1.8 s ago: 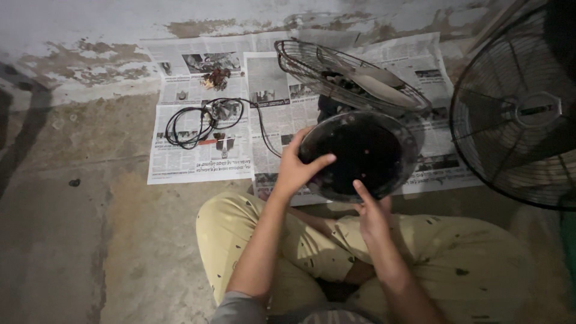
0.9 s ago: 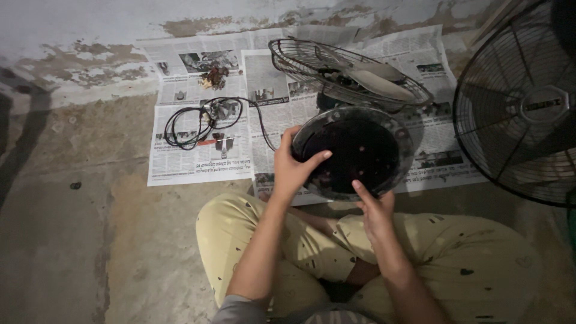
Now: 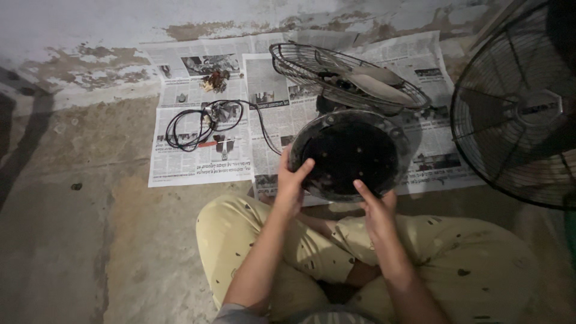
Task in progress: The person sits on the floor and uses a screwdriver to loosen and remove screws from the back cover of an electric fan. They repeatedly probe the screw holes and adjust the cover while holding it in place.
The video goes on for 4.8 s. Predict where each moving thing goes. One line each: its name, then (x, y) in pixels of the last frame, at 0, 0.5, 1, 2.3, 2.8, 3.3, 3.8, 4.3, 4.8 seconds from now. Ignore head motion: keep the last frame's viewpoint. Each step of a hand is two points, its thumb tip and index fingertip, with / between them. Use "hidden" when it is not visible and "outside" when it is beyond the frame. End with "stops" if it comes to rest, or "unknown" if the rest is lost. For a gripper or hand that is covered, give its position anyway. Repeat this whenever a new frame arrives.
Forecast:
table fan with round black base: (349, 139) (346, 144) (338, 138) (347, 143) (339, 128) stops
left hand: (313, 160)/(301, 142) (314, 165)/(302, 153) (307, 166)/(300, 157) (318, 171)/(312, 165) (307, 163)/(313, 159) (309, 163)/(307, 156) (320, 162)/(294, 149) (321, 169)/(309, 155) (321, 166)/(299, 150)
right hand: (357, 183)/(371, 168) (347, 192)/(363, 175) (377, 173)/(378, 164) (392, 87)/(396, 74) (411, 103)/(418, 93) (366, 159)/(380, 141) (366, 159)/(378, 144) (368, 153)/(383, 134) (367, 153)/(384, 134)

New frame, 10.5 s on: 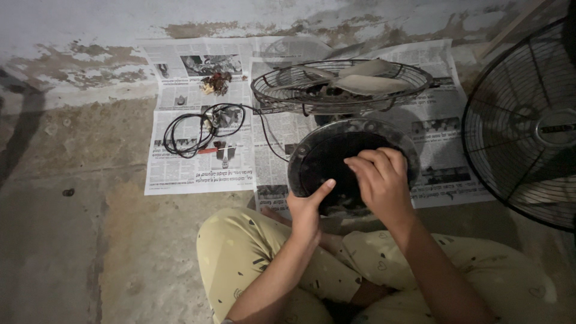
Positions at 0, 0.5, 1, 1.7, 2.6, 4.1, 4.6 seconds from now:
right hand: (353, 168)/(349, 160) (352, 168)/(350, 161) (348, 168)/(364, 167) (348, 165)/(366, 162) (350, 165)/(360, 156) (349, 164)/(355, 158) (353, 168)/(349, 159)

